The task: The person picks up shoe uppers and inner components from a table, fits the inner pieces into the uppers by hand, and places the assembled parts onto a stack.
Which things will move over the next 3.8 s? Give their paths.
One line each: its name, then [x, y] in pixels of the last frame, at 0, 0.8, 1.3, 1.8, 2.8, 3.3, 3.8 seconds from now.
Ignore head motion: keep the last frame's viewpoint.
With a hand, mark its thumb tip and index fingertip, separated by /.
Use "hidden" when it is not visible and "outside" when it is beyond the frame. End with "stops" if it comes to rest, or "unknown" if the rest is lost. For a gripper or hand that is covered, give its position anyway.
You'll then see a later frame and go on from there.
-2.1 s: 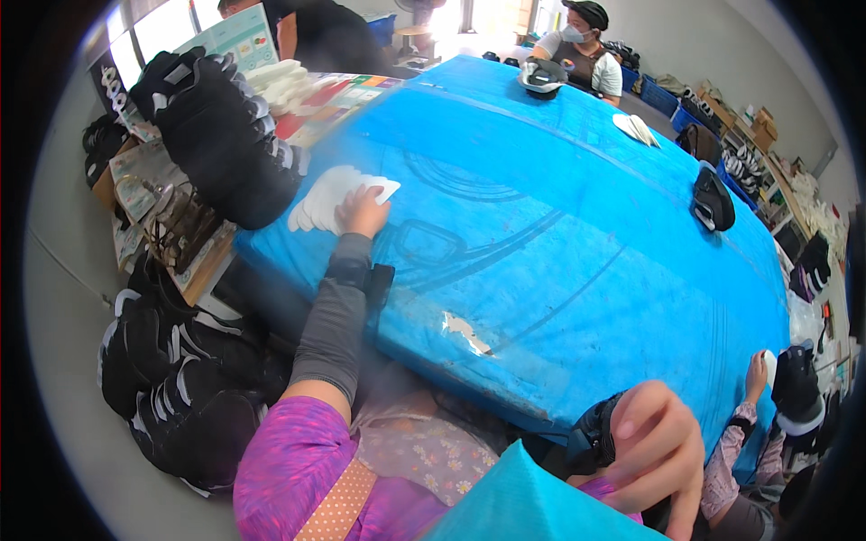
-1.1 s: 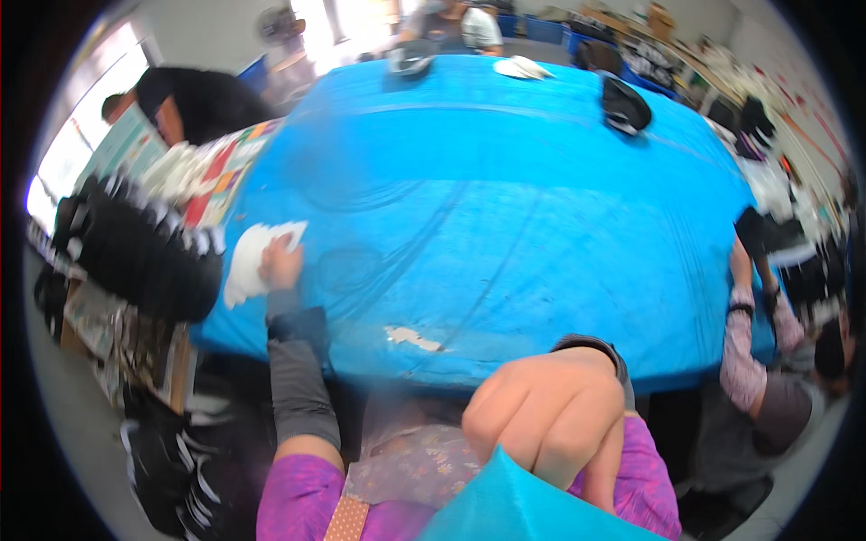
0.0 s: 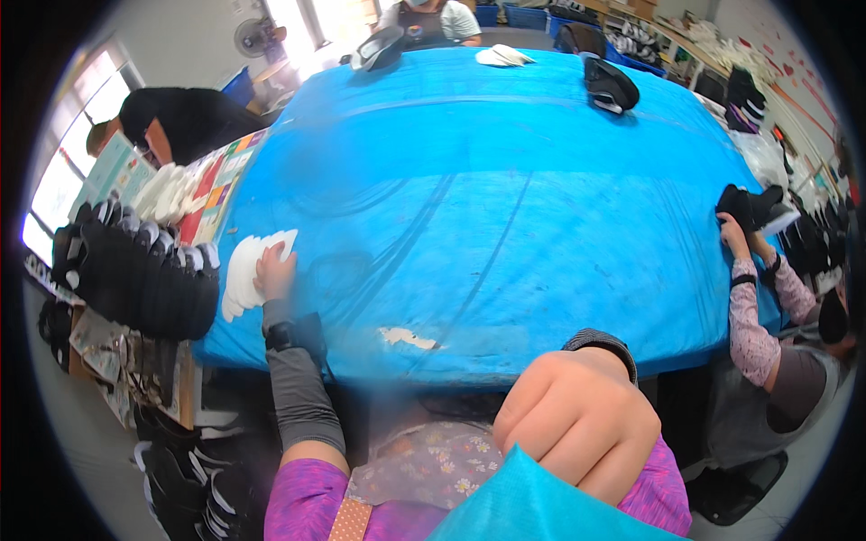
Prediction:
black wrist camera with strap and cable: [306, 334] [319, 330] [314, 337] [372, 361] [382, 359] stops
black wrist camera with strap and cable: hidden hidden [534, 395] [523, 351] [521, 344] [525, 339] [525, 339]
left hand: [295, 255]/[282, 244] [298, 252]/[285, 242] [277, 241]/[268, 234] [442, 259]/[448, 245] [445, 265]/[446, 259] [440, 274]/[444, 267] [440, 272]/[443, 269]
right hand: [568, 510]/[574, 480] [512, 421]/[505, 415] [483, 210]/[457, 224] [452, 258]/[448, 270] [454, 265]/[451, 279] stops

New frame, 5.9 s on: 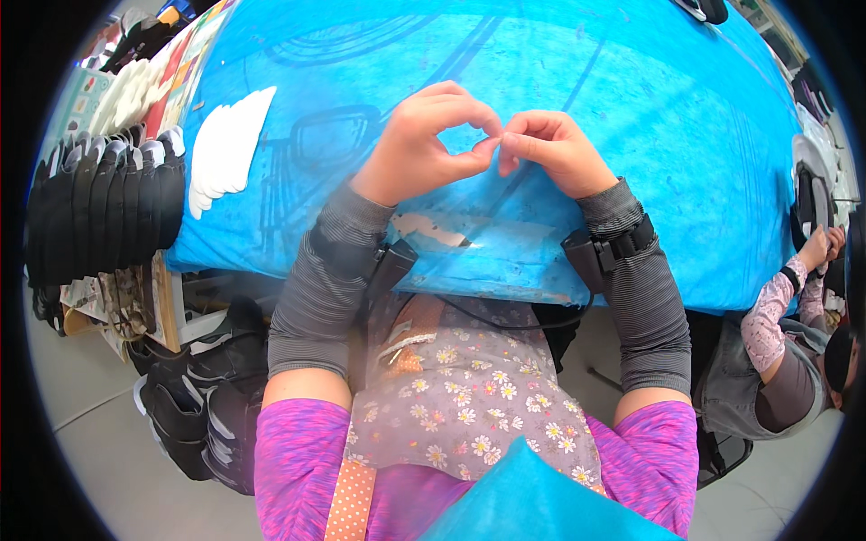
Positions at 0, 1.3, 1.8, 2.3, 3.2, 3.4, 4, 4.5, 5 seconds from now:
black wrist camera with strap and cable: [390, 265] [390, 265] [390, 265] [389, 264] [387, 265] [384, 269] [379, 265] [391, 245] [389, 247]
left hand: [487, 141]/[493, 135] [483, 145]/[492, 135] [485, 142]/[491, 133] [491, 142]/[495, 134] [481, 126]/[490, 116] [460, 110]/[476, 115] [475, 110]/[464, 102] [461, 83]/[462, 74] [430, 65]/[431, 88]
right hand: [505, 139]/[501, 155] [508, 141]/[505, 160] [513, 139]/[508, 158] [506, 139]/[504, 156] [515, 132]/[512, 152] [513, 136]/[511, 154] [510, 139]/[511, 156] [512, 126]/[510, 140] [509, 126]/[507, 139]

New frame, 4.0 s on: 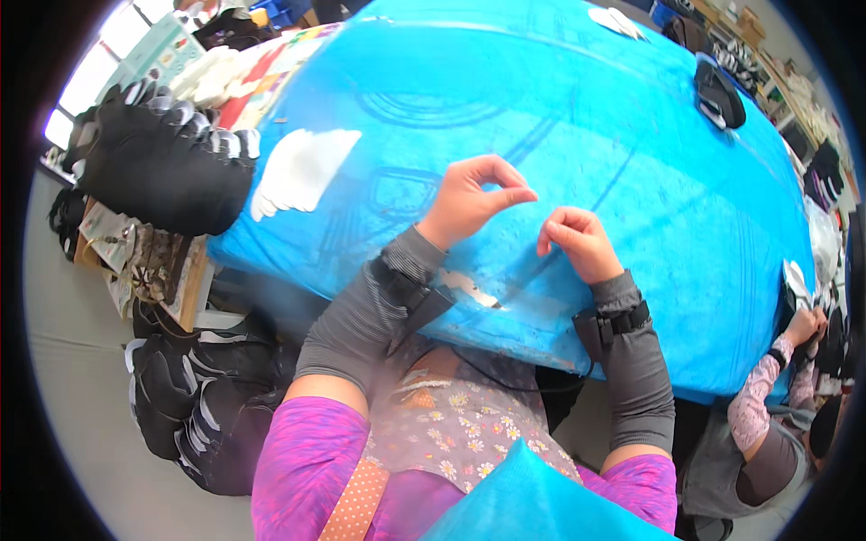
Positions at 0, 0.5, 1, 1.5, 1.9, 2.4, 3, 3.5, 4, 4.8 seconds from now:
black wrist camera with strap and cable: [425, 306] [433, 294] [433, 295] [287, 399] [330, 302] [407, 168] [394, 173] [387, 179] [387, 179] hidden
black wrist camera with strap and cable: [593, 331] [592, 327] [592, 324] [579, 338] [471, 353] [453, 278] [455, 251] [582, 354] [602, 329] [647, 163]
left hand: [527, 198]/[520, 191] [518, 174]/[520, 166] [500, 155]/[496, 174] [292, 265]/[252, 226] [407, 101]/[373, 72] [417, 119]/[415, 105] [433, 263]/[428, 230] [391, 241]/[387, 226] [582, 322]/[607, 314] [672, 143]/[657, 117]
right hand: [548, 226]/[545, 240] [550, 216]/[546, 227] [548, 216]/[544, 226] [506, 256]/[505, 257] [358, 273]/[350, 235] [426, 166]/[437, 149] [390, 178]/[418, 133] [568, 208]/[578, 180] [586, 194]/[590, 185] [552, 323]/[557, 271]

